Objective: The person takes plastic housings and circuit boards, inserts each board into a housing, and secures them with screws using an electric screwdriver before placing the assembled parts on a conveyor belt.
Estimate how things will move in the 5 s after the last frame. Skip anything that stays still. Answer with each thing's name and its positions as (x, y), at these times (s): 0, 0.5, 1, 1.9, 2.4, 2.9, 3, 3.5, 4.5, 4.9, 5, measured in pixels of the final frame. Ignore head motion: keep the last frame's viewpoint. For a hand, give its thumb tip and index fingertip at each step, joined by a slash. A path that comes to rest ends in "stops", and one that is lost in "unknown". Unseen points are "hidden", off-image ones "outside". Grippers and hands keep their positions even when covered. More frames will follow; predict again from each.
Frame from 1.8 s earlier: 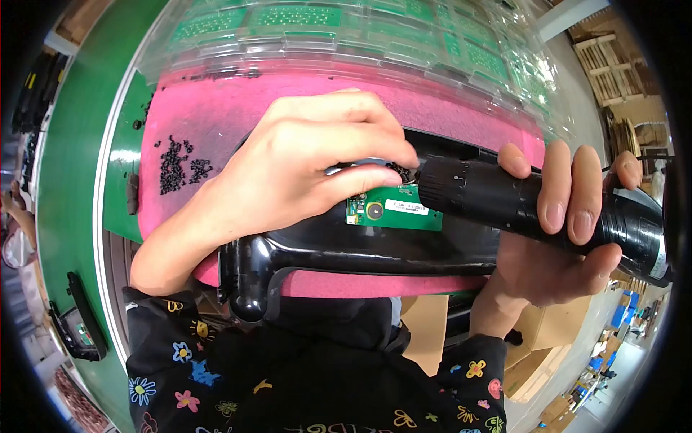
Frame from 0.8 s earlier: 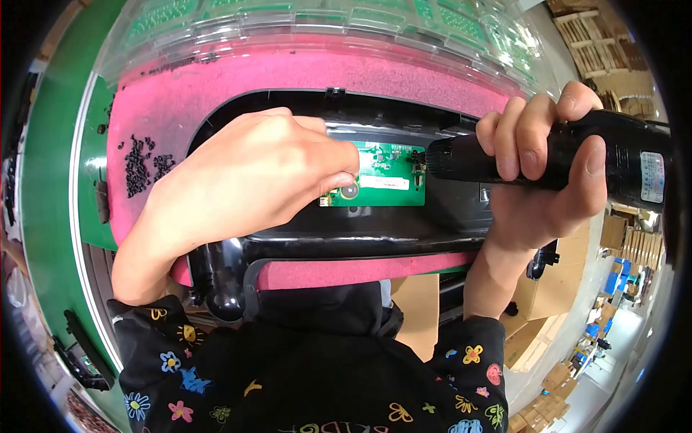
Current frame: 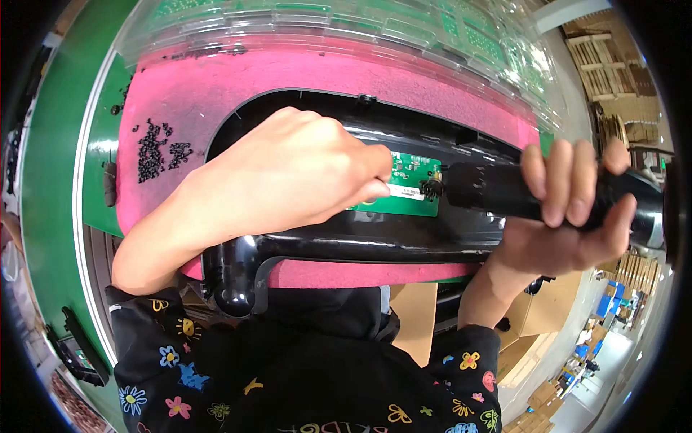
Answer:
black electric screwdriver: (546, 195) (539, 217) (504, 194) (441, 187) (544, 220) (547, 227) (548, 230) (544, 232) (513, 256) (471, 277) (467, 281)
left hand: (364, 187)/(357, 173) (365, 201)/(375, 182) (355, 116)/(344, 109) (330, 140)/(320, 121) (368, 196)/(362, 182) (381, 169)/(384, 167) (379, 170)/(383, 165) (375, 190)/(376, 178) (375, 109)/(368, 101) (370, 137)/(356, 125) (368, 140)/(357, 126)
right hand: (633, 211)/(616, 161) (636, 256)/(629, 203) (560, 235)/(555, 147) (439, 182)/(426, 76) (651, 278)/(648, 215) (653, 291)/(652, 228) (654, 294)/(651, 231) (644, 308)/(651, 238) (589, 307)/(585, 194) (514, 351)/(530, 206) (503, 372)/(532, 237)

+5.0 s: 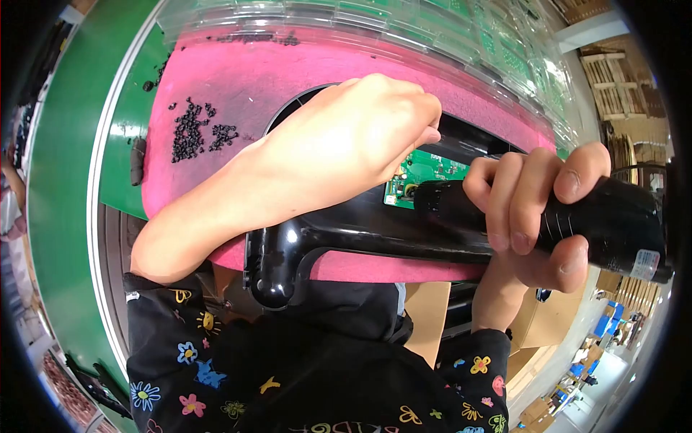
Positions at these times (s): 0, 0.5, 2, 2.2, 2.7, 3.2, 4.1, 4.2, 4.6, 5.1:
black electric screwdriver: (541, 214) (540, 218) (567, 226) (565, 230) (574, 220) (548, 124) (537, 137) stops
black plastic housing: (400, 211) (400, 211) (400, 211) (400, 211) (419, 204) (434, 199) (473, 214) (479, 213) (472, 213) (472, 217)
left hand: (429, 133)/(419, 121) (409, 147)/(414, 134) (379, 73)/(402, 20) (409, 88)/(436, 51) (394, 105)/(410, 82) (393, 115)/(405, 91) (396, 138)/(401, 110) (400, 140)/(409, 110) (395, 138)/(399, 109) (398, 139)/(415, 106)
right hand: (574, 278)/(574, 180) (485, 332)/(508, 200) (600, 247)/(599, 194) (593, 255)/(593, 200) (592, 246)/(584, 182) (608, 178)/(603, 154) unknown

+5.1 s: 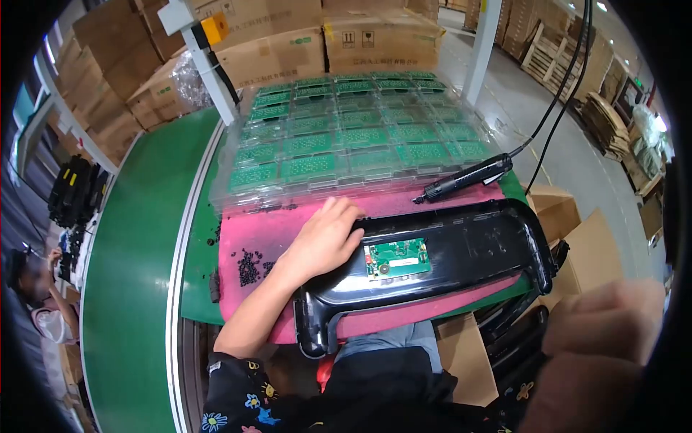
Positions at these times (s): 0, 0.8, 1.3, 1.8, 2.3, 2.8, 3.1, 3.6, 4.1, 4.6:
black plastic housing: (427, 258) (444, 263) (444, 263) (444, 263) (444, 263) (439, 264) (173, 153) (131, 289) (130, 325) (130, 325)
green circuit board: (397, 259) (397, 259) (397, 259) (397, 259) (397, 259) (391, 275) (176, 259) (133, 305) hidden hidden
black plastic housing: hidden hidden hidden hidden (548, 300) (548, 300) (548, 300) (525, 293) (517, 306) (573, 262)

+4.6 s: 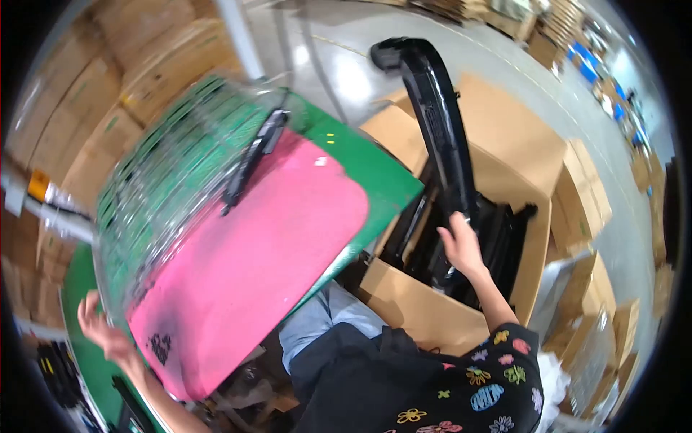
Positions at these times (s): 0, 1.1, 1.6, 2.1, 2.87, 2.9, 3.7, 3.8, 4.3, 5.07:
black electric screwdriver: (255, 158) (255, 158) (255, 158) (255, 158) (255, 158) (255, 158) (255, 158) (255, 158) (255, 158) (204, 163)
black plastic housing: (441, 146) (215, 287) (211, 298) (215, 288) stops
green circuit board: hidden (157, 132) (125, 166) (138, 267) (195, 300) (197, 300) (201, 283) (199, 282) (193, 291) (186, 283)
left hand: (107, 351)/(81, 296) (185, 285)/(180, 276) (182, 284)/(166, 266) (165, 279)/(134, 251) (206, 327)/(192, 292) (207, 329)/(195, 294) (212, 319)/(194, 286) (211, 318)/(193, 285) (210, 318)/(190, 288) (205, 305)/(183, 275)
right hand: (443, 228)/(451, 227) (164, 152)/(156, 141) (144, 152)/(127, 152) (150, 227)/(135, 223) (242, 295)/(218, 266) (244, 297)/(221, 268) (244, 278)/(215, 254) (242, 278)/(215, 254) (244, 286)/(211, 255) (179, 174)/(188, 149)

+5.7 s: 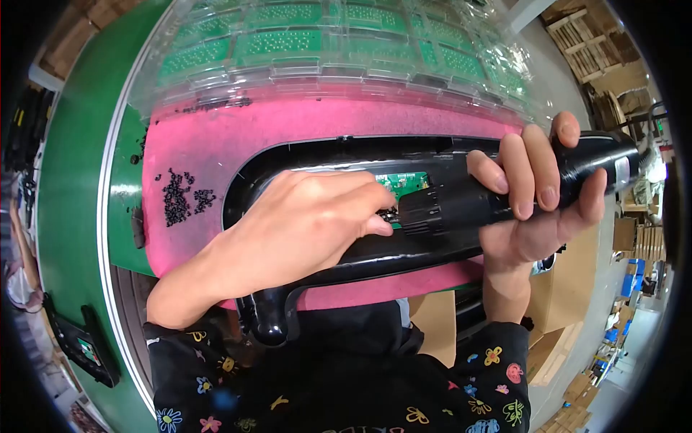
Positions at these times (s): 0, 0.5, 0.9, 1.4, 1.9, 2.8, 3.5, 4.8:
black electric screwdriver: (519, 186) (532, 205) (526, 224) (528, 223) (517, 226) (530, 178) (504, 207) (447, 112)
left hand: (371, 232)/(377, 211) (375, 193)/(371, 186) (374, 195)/(376, 189) (378, 209)/(378, 203) (375, 218)/(378, 206) (355, 223)/(354, 212) (371, 225)/(366, 210) (313, 176)/(318, 151)
right hand: (609, 176)/(572, 129) (622, 228)/(613, 178) (618, 262)/(618, 204) (621, 266)/(625, 208) (601, 288)/(616, 215) (552, 191)/(534, 131) (612, 236)/(600, 181) (369, 155)/(353, 99)

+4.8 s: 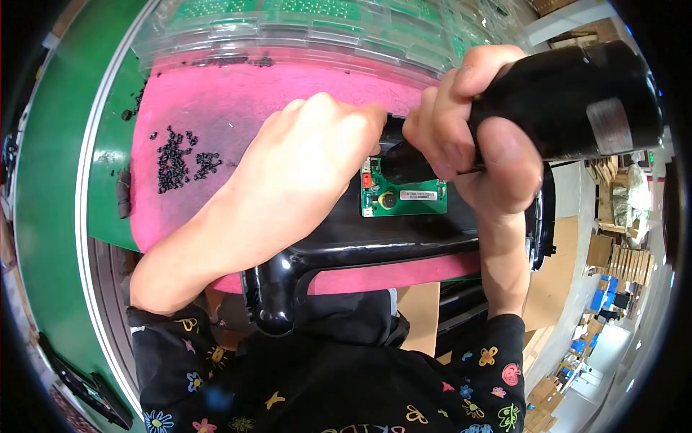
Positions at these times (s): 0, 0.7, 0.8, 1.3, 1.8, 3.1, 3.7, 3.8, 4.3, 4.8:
black electric screwdriver: (524, 114) (547, 212) (550, 212) (548, 221) (544, 217) (519, 230) (529, 224) (530, 221) (513, 219) (538, 234)
left hand: (356, 149)/(368, 123) (404, 180)/(423, 166) (410, 176)/(427, 162) (404, 184)/(427, 164) (388, 156)/(419, 127) (372, 198)/(380, 177) (391, 201)/(393, 182) (397, 194)/(398, 175) (376, 159)/(388, 144) (377, 187)/(397, 169)
right hand: (489, 135)/(456, 78) (637, 270)/(637, 209) (636, 276)/(637, 215) (624, 296)/(632, 228) (608, 287)/(604, 193) (583, 322)/(593, 219) (613, 294)/(619, 218) (604, 281)/(601, 199) (500, 322)/(490, 197) (603, 319)/(609, 220)

